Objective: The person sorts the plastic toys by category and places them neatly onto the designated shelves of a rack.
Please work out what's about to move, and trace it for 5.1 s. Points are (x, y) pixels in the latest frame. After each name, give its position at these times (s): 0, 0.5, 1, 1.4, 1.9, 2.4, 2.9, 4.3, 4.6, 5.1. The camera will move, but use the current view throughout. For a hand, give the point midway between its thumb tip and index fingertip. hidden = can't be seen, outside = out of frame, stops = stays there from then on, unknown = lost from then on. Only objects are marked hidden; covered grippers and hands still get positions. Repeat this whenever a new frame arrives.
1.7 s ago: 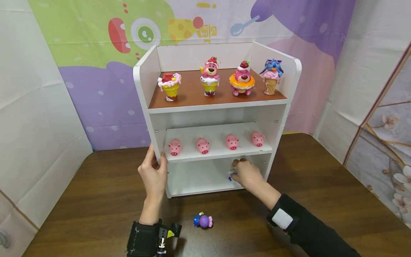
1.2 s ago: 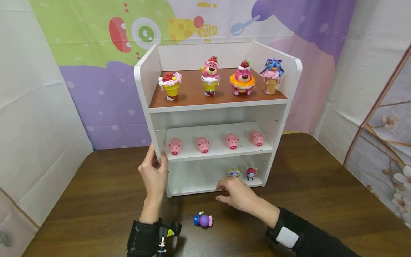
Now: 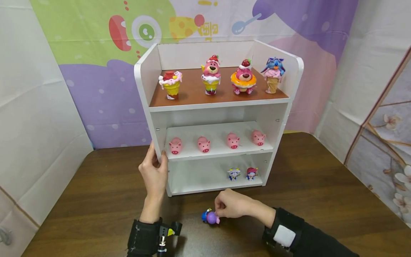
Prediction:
small figurine with purple hat: (211, 218) (213, 220) (212, 219) (212, 220) (225, 224) (235, 226) (234, 226) (228, 219) (220, 201) (212, 183)
right hand: (216, 210) (217, 213) (205, 216) (206, 216) (222, 220) (228, 220) (223, 210) (223, 209) (215, 193) (207, 176)

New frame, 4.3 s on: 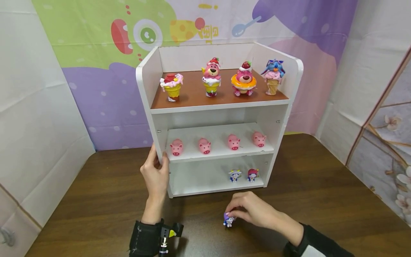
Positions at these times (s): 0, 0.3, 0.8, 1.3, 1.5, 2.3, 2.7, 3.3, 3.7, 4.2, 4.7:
small figurine with purple hat: (229, 220) (221, 202) (213, 184) (210, 180) stops
left hand: (162, 146) (162, 146) (162, 146) (162, 146) (162, 145) (162, 146) (162, 145) (162, 146) (161, 147) (163, 146) (160, 154)
right hand: (224, 210) (216, 194) (208, 178) (205, 172) (204, 172) (205, 172) (212, 170) (260, 146) (275, 137) (270, 138) (270, 139)

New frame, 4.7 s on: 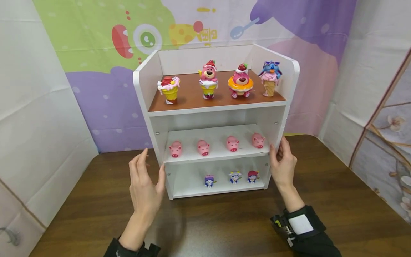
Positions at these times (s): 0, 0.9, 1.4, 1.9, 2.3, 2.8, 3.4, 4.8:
small figurine with red and black hat: hidden hidden hidden hidden (226, 243) (215, 228) hidden (210, 229)

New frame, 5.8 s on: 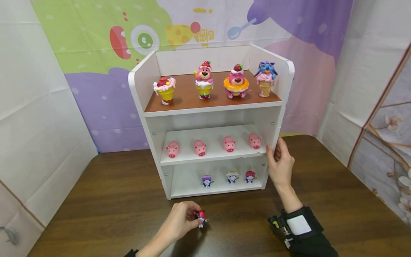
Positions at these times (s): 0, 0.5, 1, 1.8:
small figurine with red and black hat: (201, 218) (188, 193) (184, 184) hidden
left hand: (200, 212) (188, 189) (183, 179) unknown

